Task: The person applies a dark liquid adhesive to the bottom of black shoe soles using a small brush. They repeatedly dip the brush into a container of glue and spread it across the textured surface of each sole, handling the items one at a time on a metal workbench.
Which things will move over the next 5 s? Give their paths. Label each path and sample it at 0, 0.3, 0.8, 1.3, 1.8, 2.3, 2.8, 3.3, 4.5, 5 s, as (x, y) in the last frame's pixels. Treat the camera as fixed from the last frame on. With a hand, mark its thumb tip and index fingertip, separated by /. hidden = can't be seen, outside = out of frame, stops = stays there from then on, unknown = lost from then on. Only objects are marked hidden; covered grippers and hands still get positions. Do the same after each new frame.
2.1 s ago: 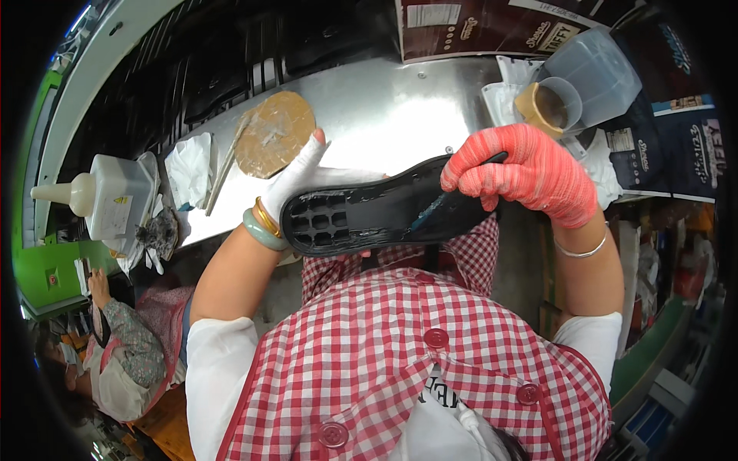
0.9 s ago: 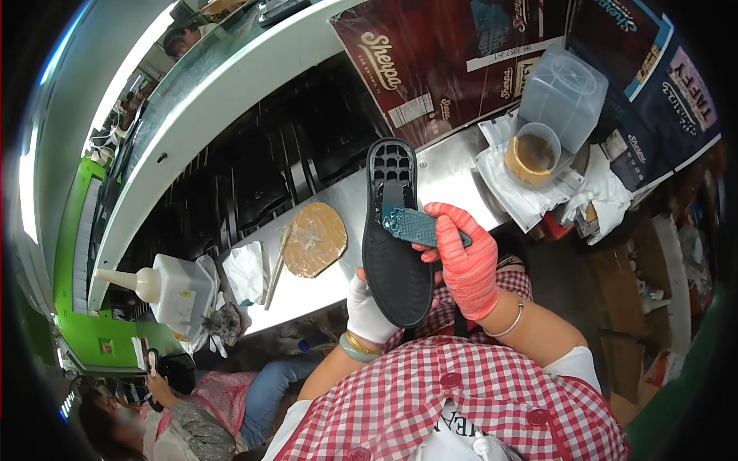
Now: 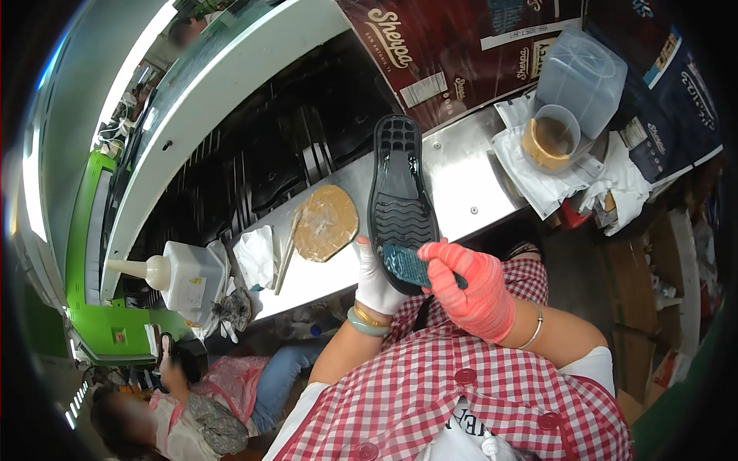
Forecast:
teal glue brush: (415, 267) (440, 223) (439, 207) (433, 215) (416, 245) (411, 273) (418, 257) (458, 176) (417, 265) (398, 283)
black shoe sole: (401, 205) (401, 208) (409, 217) (410, 215) (403, 206) (401, 204) (406, 210) (406, 211) (398, 215) (405, 227)
left hand: (356, 241)/(406, 215) (350, 248)/(412, 217) (359, 257)/(424, 227) (356, 251)/(419, 218) (350, 236)/(407, 213) (346, 232)/(402, 211) (353, 233)/(406, 216) (364, 241)/(418, 215) (348, 238)/(399, 215) (356, 234)/(400, 219)
right hand: (430, 267)/(424, 256) (464, 214)/(447, 210) (463, 190)/(448, 187) (456, 198)/(441, 196) (436, 231)/(424, 230) (432, 270)/(423, 262) (442, 242)/(427, 241) (479, 169)/(470, 158) (437, 240)/(425, 244) (412, 265)/(403, 264)

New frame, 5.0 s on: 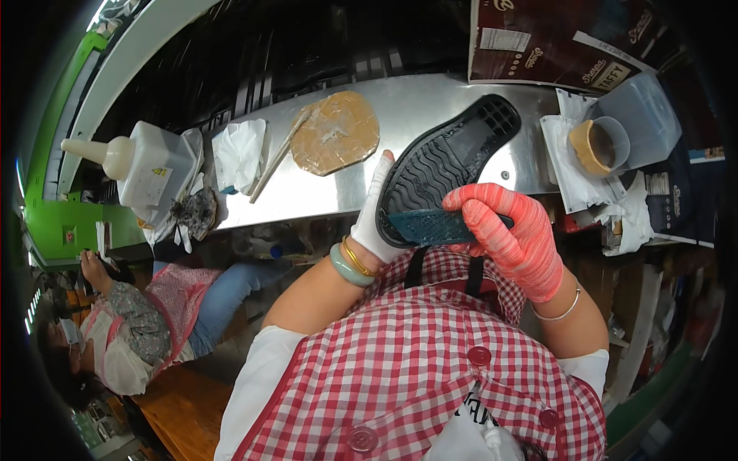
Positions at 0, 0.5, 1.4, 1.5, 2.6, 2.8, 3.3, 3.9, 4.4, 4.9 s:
teal glue brush: (441, 226) (396, 198) (417, 180) (420, 179) (449, 146) (407, 201) (539, 127) (516, 140) (516, 144) (514, 137)
black shoe sole: (444, 165) (430, 184) (407, 192) (407, 192) (422, 170) (421, 156) (357, 132) (350, 236) (350, 234) (263, 142)
left hand: (382, 153)/(441, 153) (381, 147)/(423, 166) (382, 141)/(414, 165) (378, 143)/(411, 164) (373, 128)/(428, 144) (364, 127)/(416, 132) (400, 204)/(394, 122) (327, 188)/(345, 99) (315, 208)/(375, 91) (433, 187)/(389, 69)
right hand: (468, 210)/(450, 205) (414, 176)/(406, 181) (434, 153)/(426, 164) (436, 153)/(428, 163) (469, 174)/(468, 150) (433, 213)/(426, 189) (589, 133)/(574, 117) (561, 143)/(542, 135) (557, 145)/(538, 138) (557, 132)/(534, 123)

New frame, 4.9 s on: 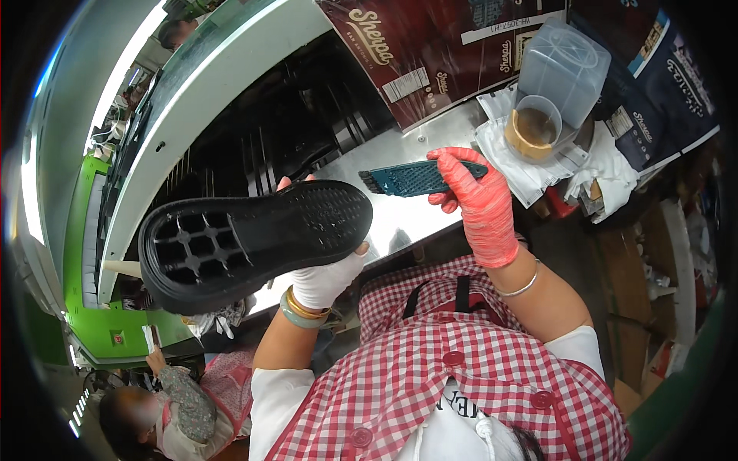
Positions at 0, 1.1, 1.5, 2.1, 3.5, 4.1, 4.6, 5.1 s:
teal glue brush: (415, 179) (463, 158) (437, 168) (417, 175) (553, 131) (546, 144) (443, 191) (424, 223)
black shoe sole: (259, 242) (289, 157) (226, 25) (226, 25) (226, 25) hidden hidden hidden
black shoe sole: hidden (99, 151) (99, 151) (140, 128) (427, 208) (432, 188) (409, 195) (391, 190)
left hand: (370, 244)/(301, 177) (281, 280)/(294, 182) (198, 97)/(229, 74) (144, 143)/(131, 147) (390, 221)/(422, 215) (399, 208)/(434, 200) (357, 214)/(412, 194) (344, 210)/(393, 183)
right hand: (447, 155)/(433, 156) (482, 181)/(483, 157) (449, 196)/(450, 176) (431, 204)/(426, 186) (572, 116)/(565, 115) (572, 127)/(563, 130) (465, 165)/(455, 168) (443, 204)/(436, 202)

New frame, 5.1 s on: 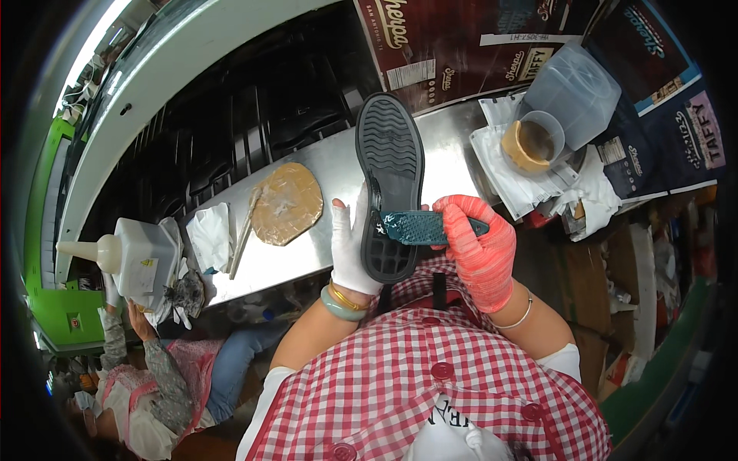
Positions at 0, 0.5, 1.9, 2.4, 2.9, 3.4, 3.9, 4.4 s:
teal glue brush: (422, 228) (415, 256) (372, 278) (418, 266) (534, 128) (562, 151) (551, 150) (448, 206)
black shoe sole: (390, 188) (388, 188) (395, 273) (392, 270) (294, 160) (393, 217) (434, 193) (413, 190)
left hand: (327, 201)/(382, 177) (328, 198)/(392, 179) (359, 195)/(426, 230) (357, 196)/(425, 240) (322, 186)/(345, 136) (339, 228)/(389, 222) (374, 209)/(420, 204) (359, 217)/(409, 194)
right hand: (446, 211)/(437, 207) (434, 244)/(427, 236) (375, 255)/(376, 260) (447, 236)/(438, 243) (577, 139)/(562, 119) (589, 143)/(579, 139) (573, 140)/(564, 137) (488, 190)/(467, 185)

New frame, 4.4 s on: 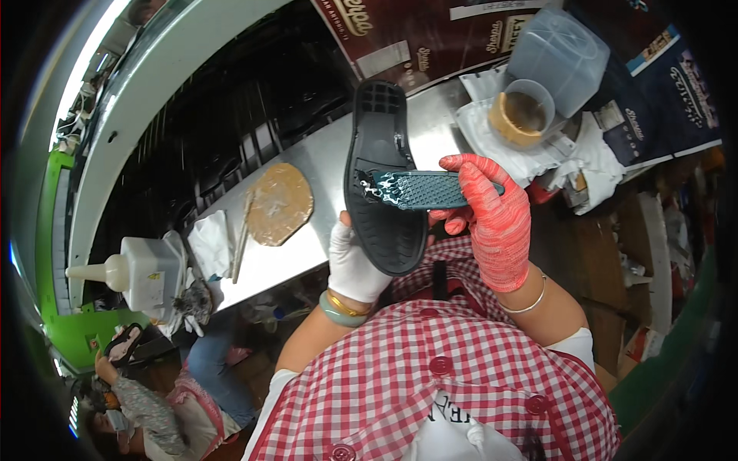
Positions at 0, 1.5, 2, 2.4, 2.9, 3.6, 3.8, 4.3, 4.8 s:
teal glue brush: (427, 190) (403, 219) (390, 258) (357, 267) (298, 256) (323, 214) (331, 208) (381, 191) (307, 224)
black shoe sole: (383, 179) (379, 184) (383, 187) (387, 199) (347, 229) (340, 223) (339, 223) (344, 223) (340, 228)
left hand: (338, 212)/(392, 183) (330, 233)/(382, 200) (314, 215)/(374, 195) (311, 211)/(363, 195) (299, 209)/(340, 225) (293, 190)/(327, 217) (289, 190)/(316, 209) (277, 187)/(313, 206) (286, 198)/(327, 224)
right hand: (467, 169)/(445, 166) (435, 197)/(417, 196) (413, 240)/(400, 236) (372, 240)/(363, 243) (297, 233)/(303, 233) (321, 191)/(327, 196) (328, 185)/(333, 190) (385, 166)/(386, 174) (349, 247)/(331, 227)

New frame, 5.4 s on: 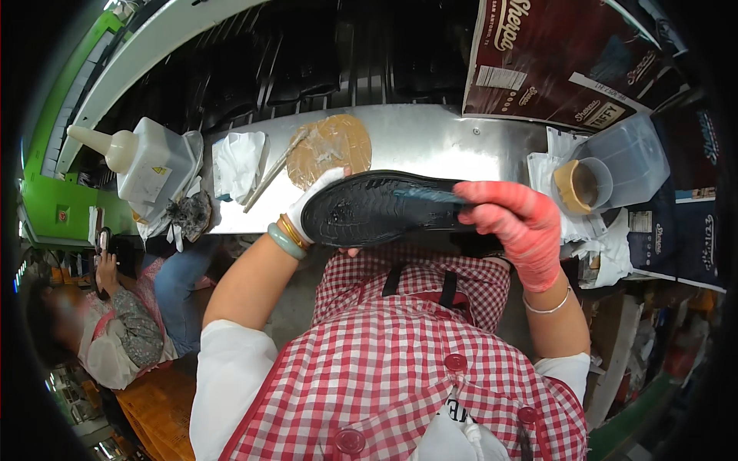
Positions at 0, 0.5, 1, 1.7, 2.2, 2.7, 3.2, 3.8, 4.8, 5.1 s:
teal glue brush: (438, 197) (594, 171) (555, 187) (570, 195) (606, 204) (600, 195) (566, 207) (490, 212) (449, 256) (437, 253)
black shoe sole: (390, 207) (278, 27) outside outside outside outside hidden hidden hidden hidden
black shoe sole: hidden outside outside outside (448, 192) (458, 205) (461, 190) (458, 183) (457, 207) (452, 225)
left hand: (343, 161)/(390, 190) (137, 58)/outside outside outside (389, 234)/(383, 182) (430, 223)/(439, 220) (415, 191)/(447, 200) (386, 173)/(440, 181) (395, 162)/(461, 185) (405, 165)/(464, 202)
right hand: (477, 214)/(473, 193) (623, 210)/(614, 189) (571, 219)/(569, 199) (594, 225)/(590, 207) (626, 207)/(618, 200) (621, 196)/(613, 190) (602, 213)/(588, 205) (523, 199)/(504, 197) (478, 232)/(459, 232) (460, 222)/(445, 230)

